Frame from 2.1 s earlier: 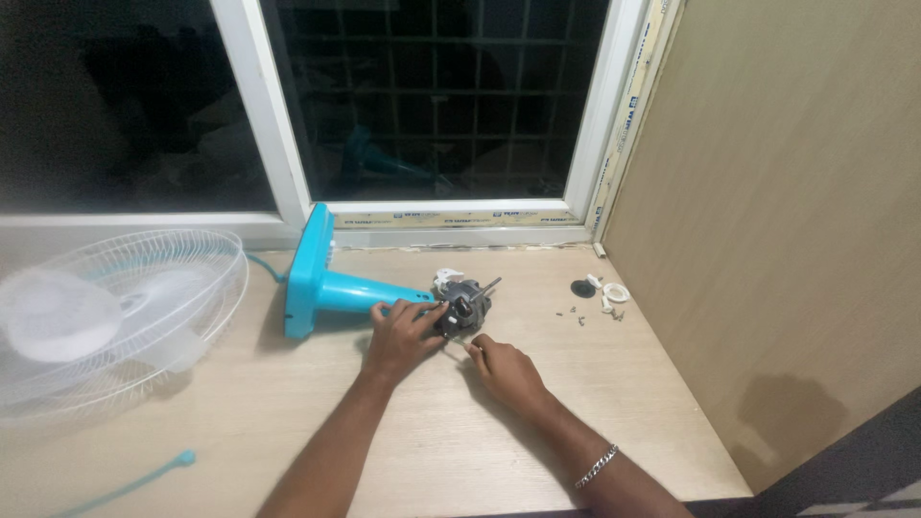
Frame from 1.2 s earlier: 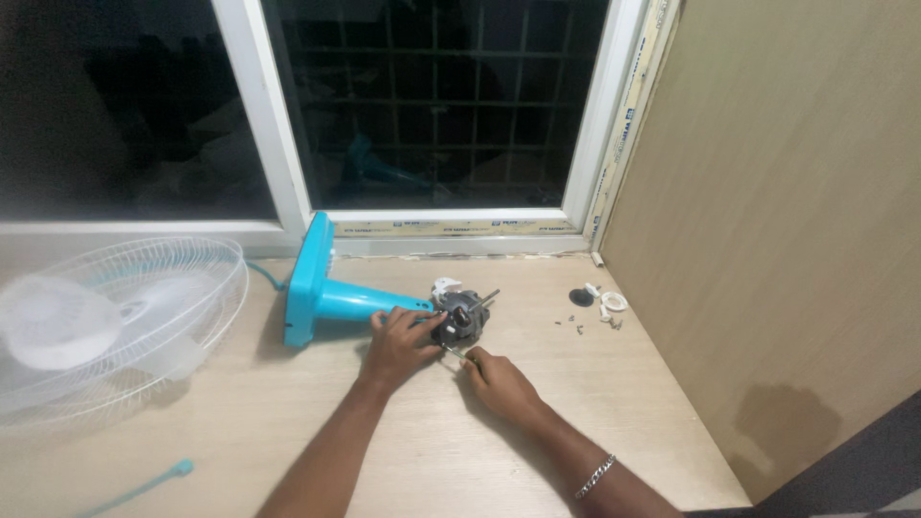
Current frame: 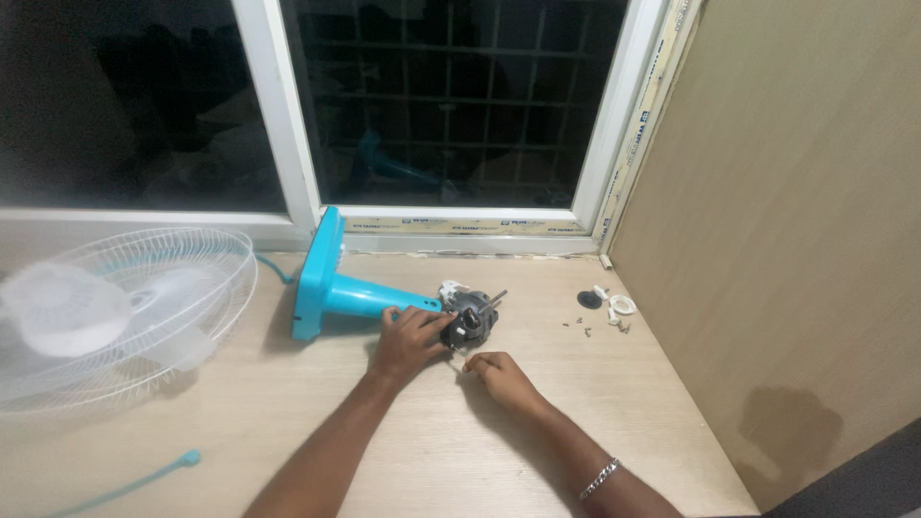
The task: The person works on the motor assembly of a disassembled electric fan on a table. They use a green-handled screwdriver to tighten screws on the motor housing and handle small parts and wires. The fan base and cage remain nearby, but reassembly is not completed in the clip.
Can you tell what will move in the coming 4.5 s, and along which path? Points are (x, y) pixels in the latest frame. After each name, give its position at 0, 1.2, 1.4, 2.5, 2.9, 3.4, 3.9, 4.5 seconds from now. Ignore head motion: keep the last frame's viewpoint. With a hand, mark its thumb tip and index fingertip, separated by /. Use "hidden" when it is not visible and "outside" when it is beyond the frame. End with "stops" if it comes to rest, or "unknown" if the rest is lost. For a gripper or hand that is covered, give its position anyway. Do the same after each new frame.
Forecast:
grey metal fan motor assembly: (469, 318) (473, 317) (478, 318) (488, 309) (495, 311) (493, 309) (484, 311) (475, 316)
green-handled screwdriver: (469, 371) (505, 330) (511, 324) (546, 314) (593, 311) (611, 319) (602, 317) (583, 322)
left hand: (451, 354)/(453, 317) (462, 361)/(460, 321) (470, 367)/(468, 330) (470, 346)/(455, 312) (498, 346)/(500, 310) (502, 339)/(501, 299) (492, 335)/(492, 300) (485, 348)/(484, 308)
right hand: (474, 361)/(465, 371) (468, 353)/(482, 334) (477, 354)/(493, 337) (536, 313)/(540, 322) (573, 323)/(572, 309) (605, 318)/(606, 312) (597, 319)/(594, 311) (579, 322)/(581, 323)

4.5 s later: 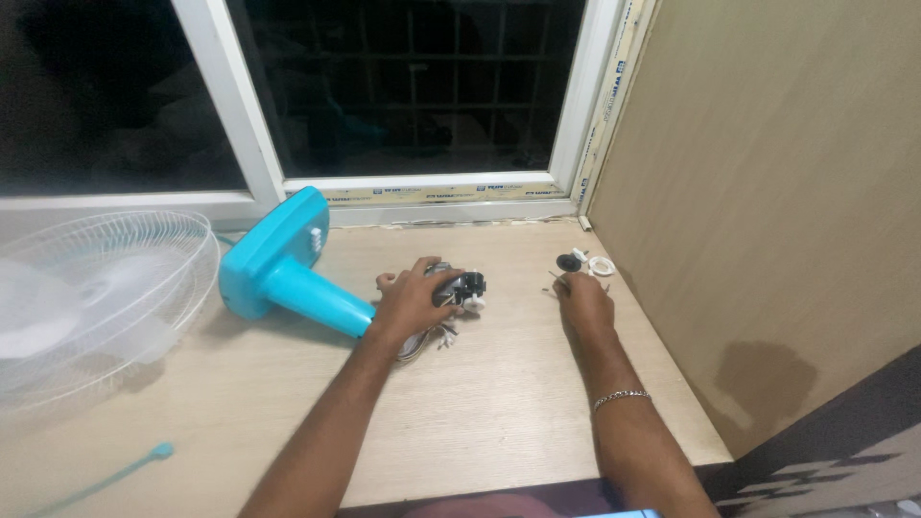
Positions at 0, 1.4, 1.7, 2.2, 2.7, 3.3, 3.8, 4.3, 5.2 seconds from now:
green-handled screwdriver: (561, 285) (559, 289) (547, 293) (541, 290) (537, 284) (508, 300) (467, 317) (467, 310) (470, 329)
left hand: (462, 318)/(460, 278) (435, 299)/(424, 274) (428, 298)/(419, 276) (427, 351)/(403, 312) (415, 339)/(402, 310) (391, 310)/(399, 302) (398, 287)/(399, 276) (432, 293)/(448, 287) (431, 317)/(437, 279)
right hand: (556, 285)/(559, 286) (557, 293)/(559, 293) (546, 295)/(549, 297) (540, 300)/(543, 295) (527, 288)/(522, 280) (494, 304)/(492, 296) (441, 323)/(434, 319) (447, 305)/(438, 309) (453, 301)/(445, 302)

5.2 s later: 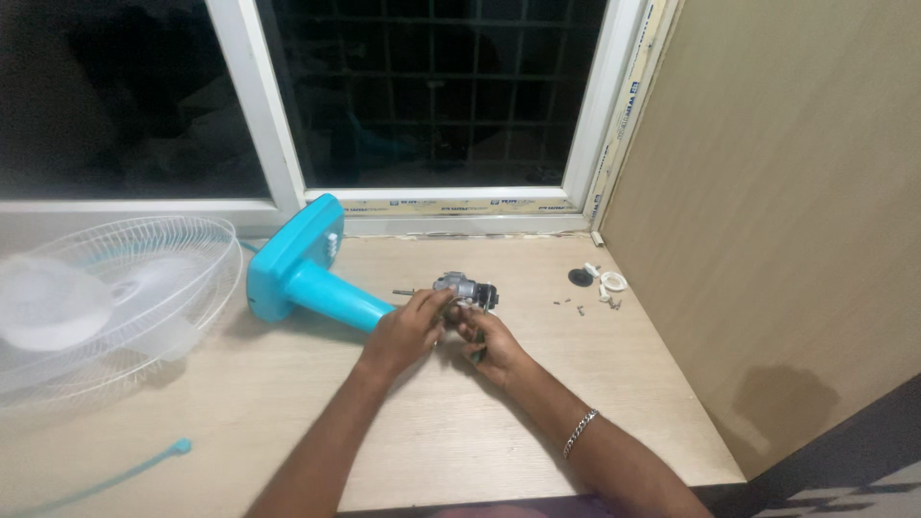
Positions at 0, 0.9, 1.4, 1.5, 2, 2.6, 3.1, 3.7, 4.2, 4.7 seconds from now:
green-handled screwdriver: (481, 340) (477, 312) (477, 310) (477, 312) (484, 311) (540, 295) (516, 313) (509, 312) stops
left hand: (443, 327)/(450, 289) (448, 299)/(450, 290) (452, 291)/(457, 284) (449, 294)/(456, 280) (449, 284)/(457, 279) (448, 319)/(445, 308) (457, 330)/(466, 328) (465, 319)/(463, 308) stops
right hand: (465, 312)/(457, 313) (465, 315)/(454, 304) (454, 309)/(454, 304) (456, 313)/(457, 309) (454, 315)/(451, 309) (514, 296)/(506, 292) (493, 325)/(493, 318) (489, 311)/(486, 311) (484, 305)/(476, 310) (482, 300)/(476, 311)

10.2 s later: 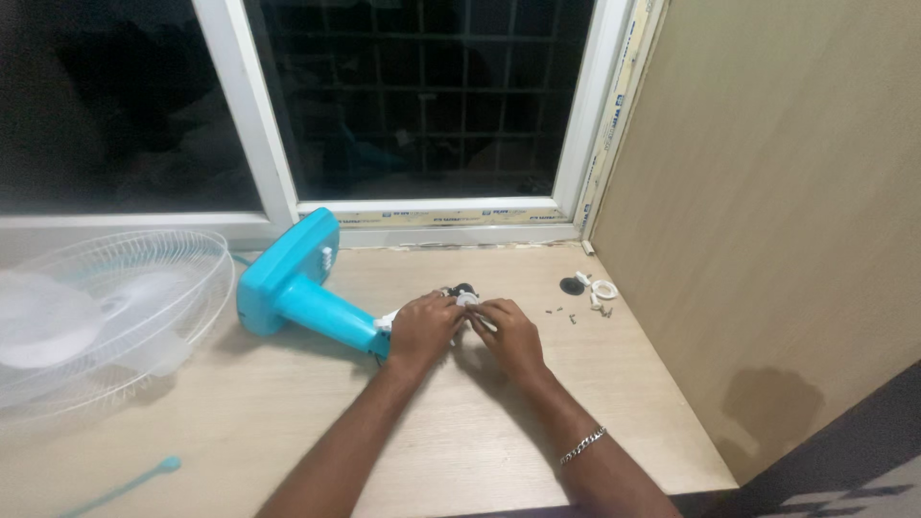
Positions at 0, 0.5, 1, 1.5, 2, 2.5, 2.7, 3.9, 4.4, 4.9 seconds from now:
green-handled screwdriver: (488, 322) (488, 318) (486, 321) (487, 319) (486, 318) (487, 317) (488, 318) (486, 317) (500, 307) (494, 308)
right hand: (475, 322)/(473, 308) (473, 322)/(477, 306) (471, 321)/(473, 306) (474, 320)/(473, 306) (470, 318)/(470, 307) (471, 316)/(474, 310) (471, 319)/(472, 305) (468, 317)/(470, 306) (468, 311)/(472, 312) (479, 302)/(477, 286)

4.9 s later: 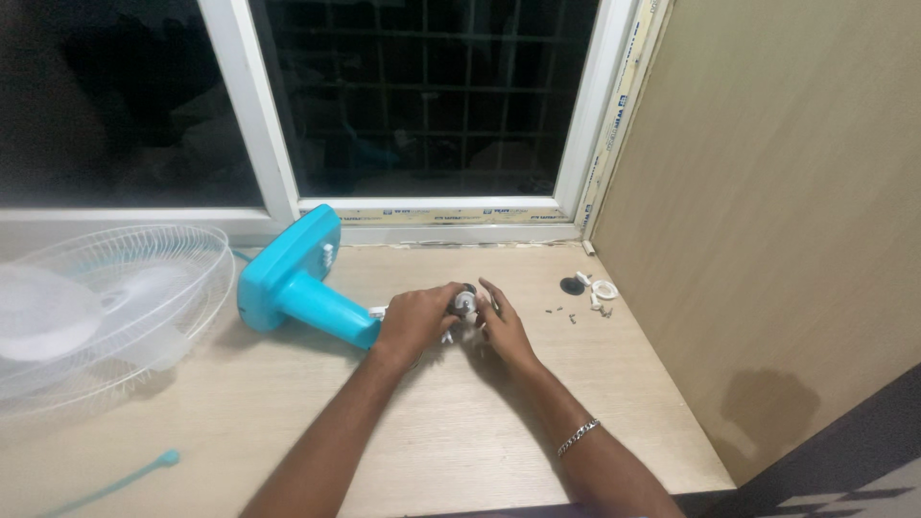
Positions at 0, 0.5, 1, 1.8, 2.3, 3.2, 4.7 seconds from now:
green-handled screwdriver: (495, 305) (493, 308) (502, 312) (508, 311) (514, 319) (526, 284) (492, 304)
left hand: (459, 320)/(460, 293) (493, 395)/(473, 375) (453, 378)/(437, 377) (442, 332)/(426, 299) (441, 323)/(433, 306) (436, 328)/(427, 310) (436, 330)/(427, 311)
right hand: (480, 299)/(479, 283) (473, 303)/(470, 287) (480, 304)/(474, 296) (488, 300)/(486, 295) (505, 308)/(496, 292) (509, 297)/(504, 296) (479, 318)/(490, 287)

